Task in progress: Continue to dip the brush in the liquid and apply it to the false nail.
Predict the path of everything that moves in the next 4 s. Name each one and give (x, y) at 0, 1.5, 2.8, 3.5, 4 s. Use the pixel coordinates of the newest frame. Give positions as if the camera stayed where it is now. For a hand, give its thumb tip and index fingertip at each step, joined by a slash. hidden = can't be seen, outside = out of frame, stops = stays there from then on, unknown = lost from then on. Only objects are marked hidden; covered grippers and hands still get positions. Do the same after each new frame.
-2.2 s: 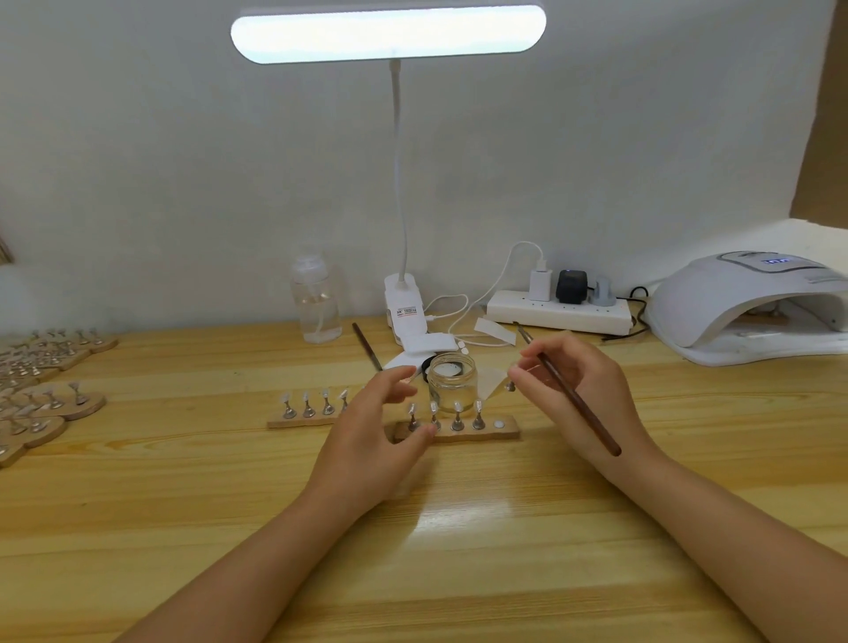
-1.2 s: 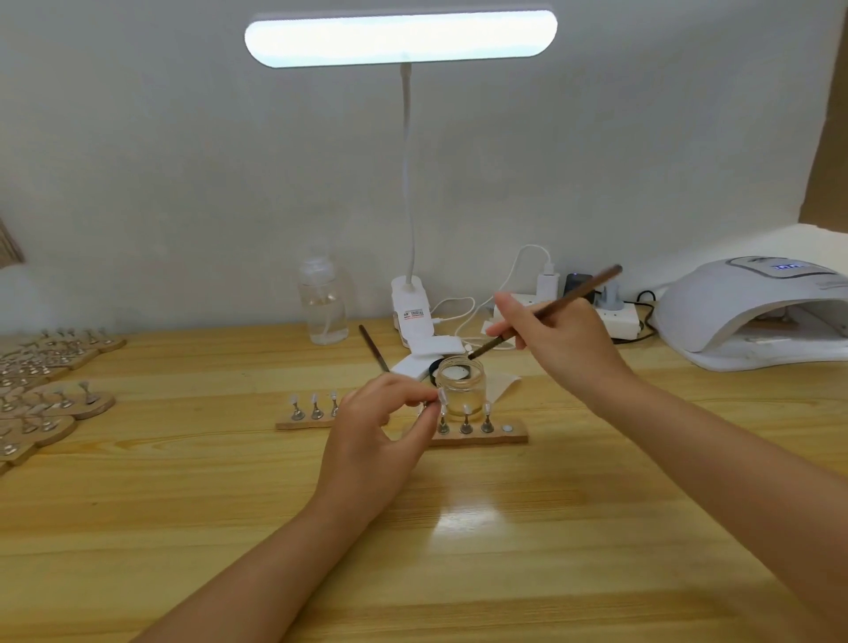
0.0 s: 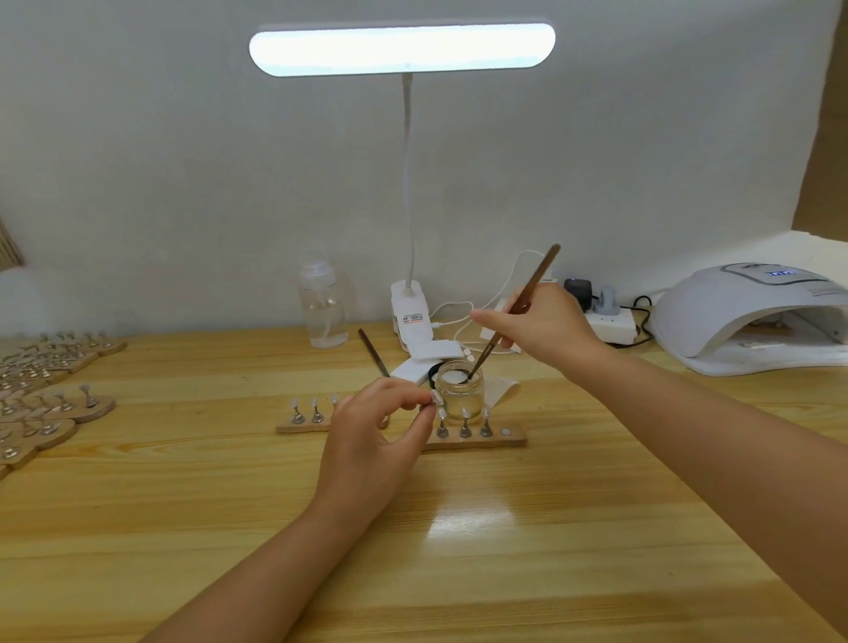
brown-handled nail brush: (515, 310) (553, 413) (550, 407) (546, 402) (561, 396)
right hand: (467, 304)/(488, 326) (506, 359)/(475, 407) (495, 354)/(469, 408) (501, 349)/(467, 390) (518, 345)/(483, 401)

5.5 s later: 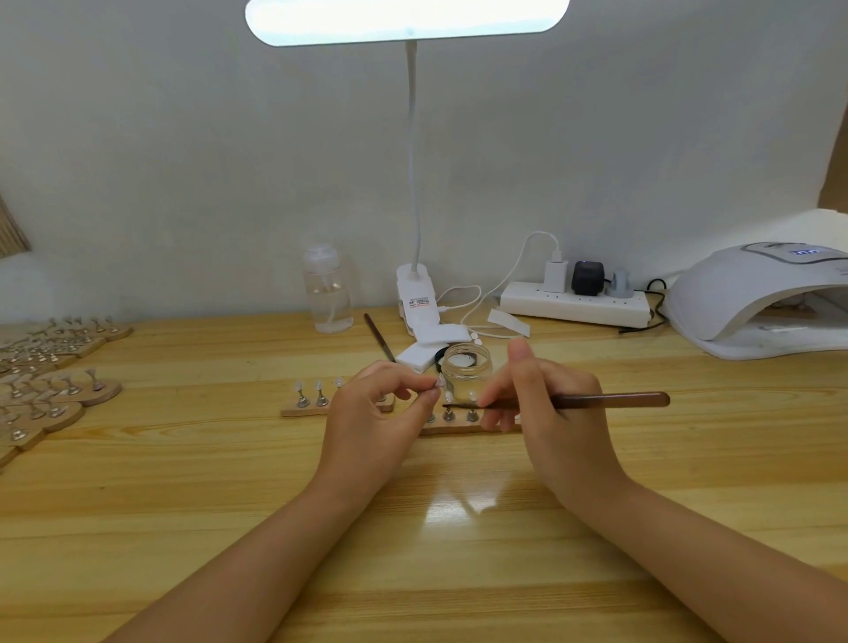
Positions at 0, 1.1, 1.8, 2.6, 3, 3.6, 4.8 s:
right hand: (508, 334)/(472, 396) (515, 345)/(481, 385) (513, 351)/(478, 398) (504, 352)/(472, 404) (513, 348)/(476, 403) (512, 348)/(476, 397) (518, 335)/(470, 384)

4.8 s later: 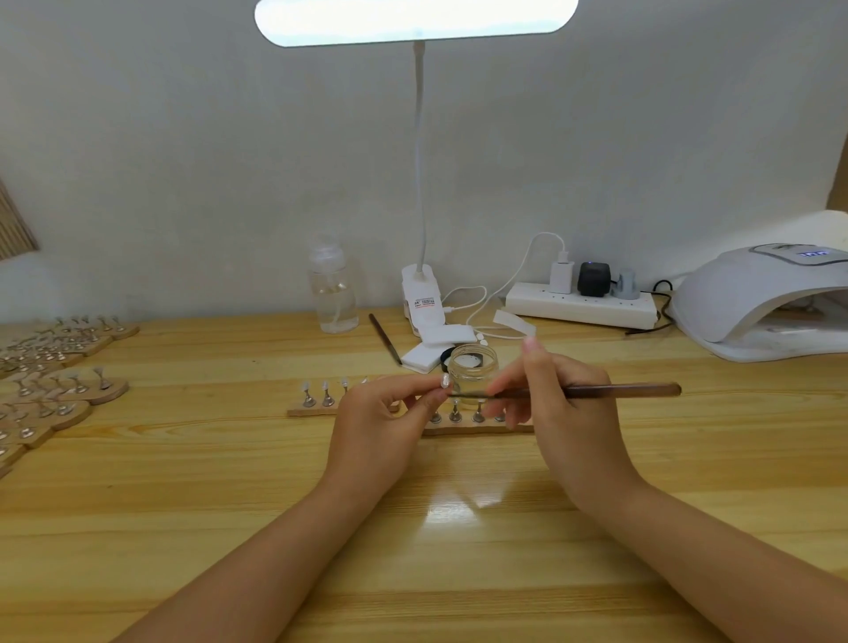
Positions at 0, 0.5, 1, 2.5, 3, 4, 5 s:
brown-handled nail brush: (567, 391) (566, 388) (573, 388) (571, 400) (566, 398) (572, 401) (591, 378)
false nail on a metal peg: (447, 383) (447, 383) (447, 384) (451, 384) (451, 385) (452, 383) (523, 371)
left hand: (450, 391)/(461, 377) (451, 390)/(462, 372) (449, 392)/(462, 375) (446, 395)/(462, 382) (449, 393)/(466, 381) (450, 394)/(462, 379) (469, 421)/(443, 347)
right hand: (528, 335)/(479, 384) (530, 329)/(482, 372) (534, 330)/(489, 381) (518, 331)/(481, 391) (516, 332)/(480, 394) (490, 343)/(484, 373) (518, 363)/(520, 342)

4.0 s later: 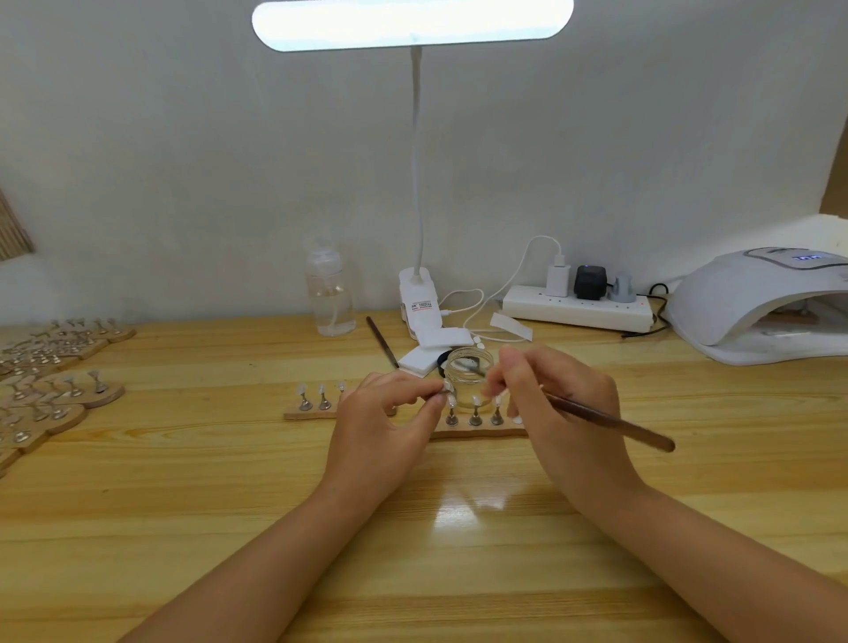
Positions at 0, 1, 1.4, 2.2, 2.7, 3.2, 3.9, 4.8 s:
brown-handled nail brush: (567, 406) (587, 382) (575, 408) (559, 428) (553, 447) (559, 435) (585, 424) (600, 410)
false nail on a metal peg: (448, 387) (519, 375) (516, 412) hidden hidden hidden hidden (513, 404)
left hand: (446, 397)/(458, 383) (466, 425)/(439, 351) (449, 428)/(438, 367) (457, 432)/(452, 413) (457, 428)/(451, 413) (453, 428)/(447, 416) (449, 429)/(443, 416) (447, 426)/(439, 416)
right hand: (486, 347)/(480, 377) (514, 366)/(516, 346) (509, 404)/(506, 380) (497, 368)/(473, 412) (481, 389)/(478, 431) (494, 384)/(487, 419) (525, 366)/(509, 416) (553, 350)/(521, 396)

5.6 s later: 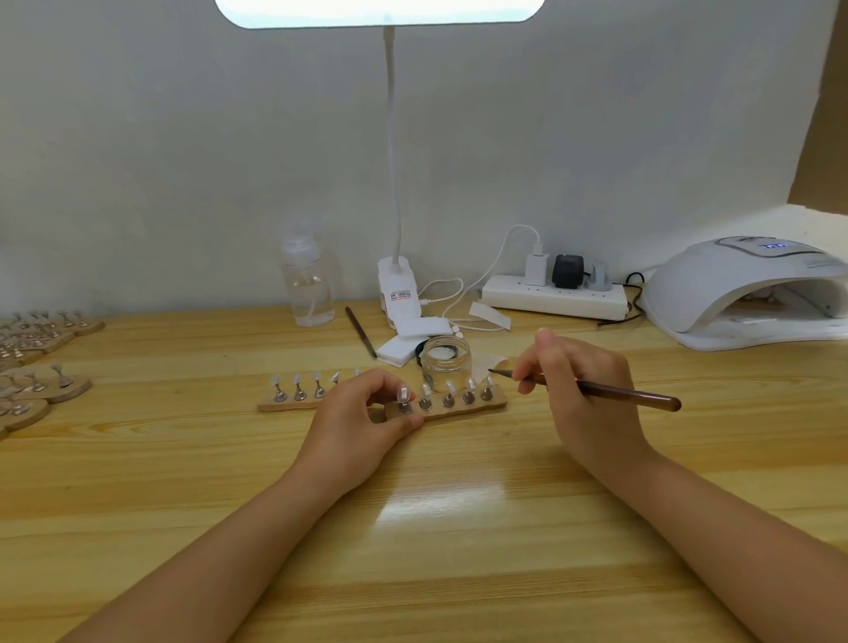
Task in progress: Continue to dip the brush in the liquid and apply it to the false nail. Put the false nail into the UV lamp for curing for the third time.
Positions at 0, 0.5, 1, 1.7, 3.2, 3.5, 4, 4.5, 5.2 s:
brown-handled nail brush: (586, 387) (585, 388) (560, 380) (503, 394) stops
false nail on a metal peg: (488, 390) (488, 390) (489, 385) (488, 364) (792, 303) (820, 301) (798, 311) (786, 302) (803, 313)
wooden strip of false nails: (447, 407) (448, 406) (448, 404) (448, 387) (728, 300) (758, 299) (745, 314) (736, 306) (748, 315)
wooden strip of false nails: (755, 302) (755, 302) (755, 302) (755, 302) hidden hidden hidden (774, 307) outside
left hand: (422, 415)/(412, 405) (422, 415)/(412, 404) (423, 413)/(414, 399) (422, 404)/(413, 387) (702, 277)/(674, 251) (715, 274)/(695, 272) (706, 301)/(683, 292) (690, 297)/(694, 285) (709, 302)/(695, 293)
right hand: (547, 329)/(511, 380) (541, 332)/(513, 389) (517, 358)/(518, 351) (522, 389)/(477, 376) (777, 316)/(781, 298) (804, 315)/(813, 294) (812, 302)/(795, 299) (784, 300)/(783, 304) outside

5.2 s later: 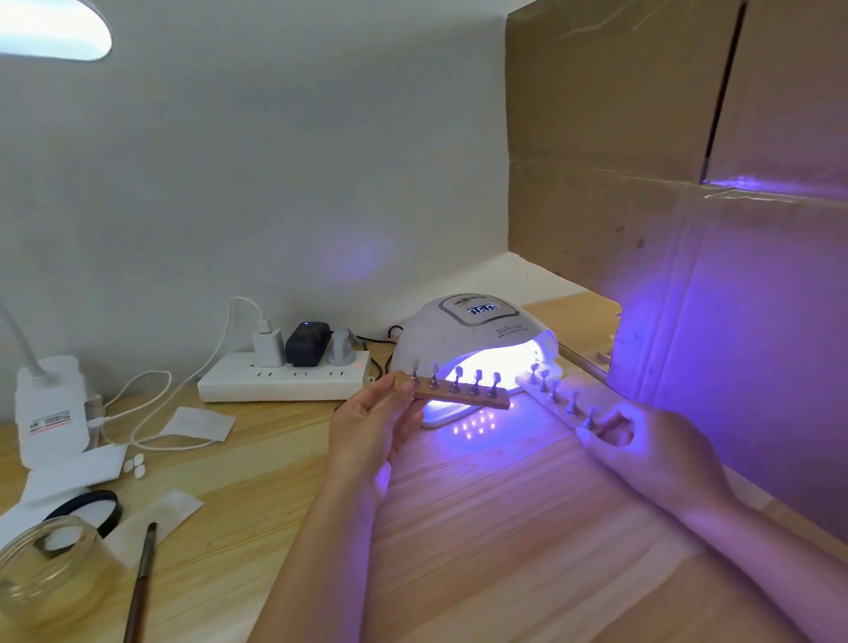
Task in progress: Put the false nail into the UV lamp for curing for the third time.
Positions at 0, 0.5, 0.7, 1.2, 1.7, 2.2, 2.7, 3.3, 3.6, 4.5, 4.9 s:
false nail on a metal peg: (494, 387) (510, 390) (512, 387) (504, 377) (502, 377) (507, 387) (556, 406) hidden hidden hidden hidden
wooden strip of false nails: (453, 394) (469, 396) (472, 394) (464, 383) (463, 384) (467, 394) (517, 405) (496, 363) (505, 358) (489, 367) (475, 375)
wooden strip of false nails: (559, 404) (589, 383) (579, 368) (583, 363) (594, 354) (605, 332) stops
left hand: (416, 386)/(411, 371) (433, 381)/(421, 365) (436, 381)/(421, 363) (431, 375)/(418, 360) (427, 376)/(415, 361) (432, 379)/(420, 364) (391, 352)/(402, 356) (407, 364)/(412, 355) (409, 363)/(411, 350) (411, 380)/(405, 352) unknown
right hand: (574, 431)/(600, 437) (582, 388)/(607, 404) (574, 371)/(598, 397) (580, 367)/(602, 390) (574, 356)/(580, 385) (518, 409)/(515, 385) (543, 427)/(540, 402) (502, 364)/(516, 376) (520, 362)/(508, 367) (484, 290)/(465, 272) (384, 336)/(364, 315)

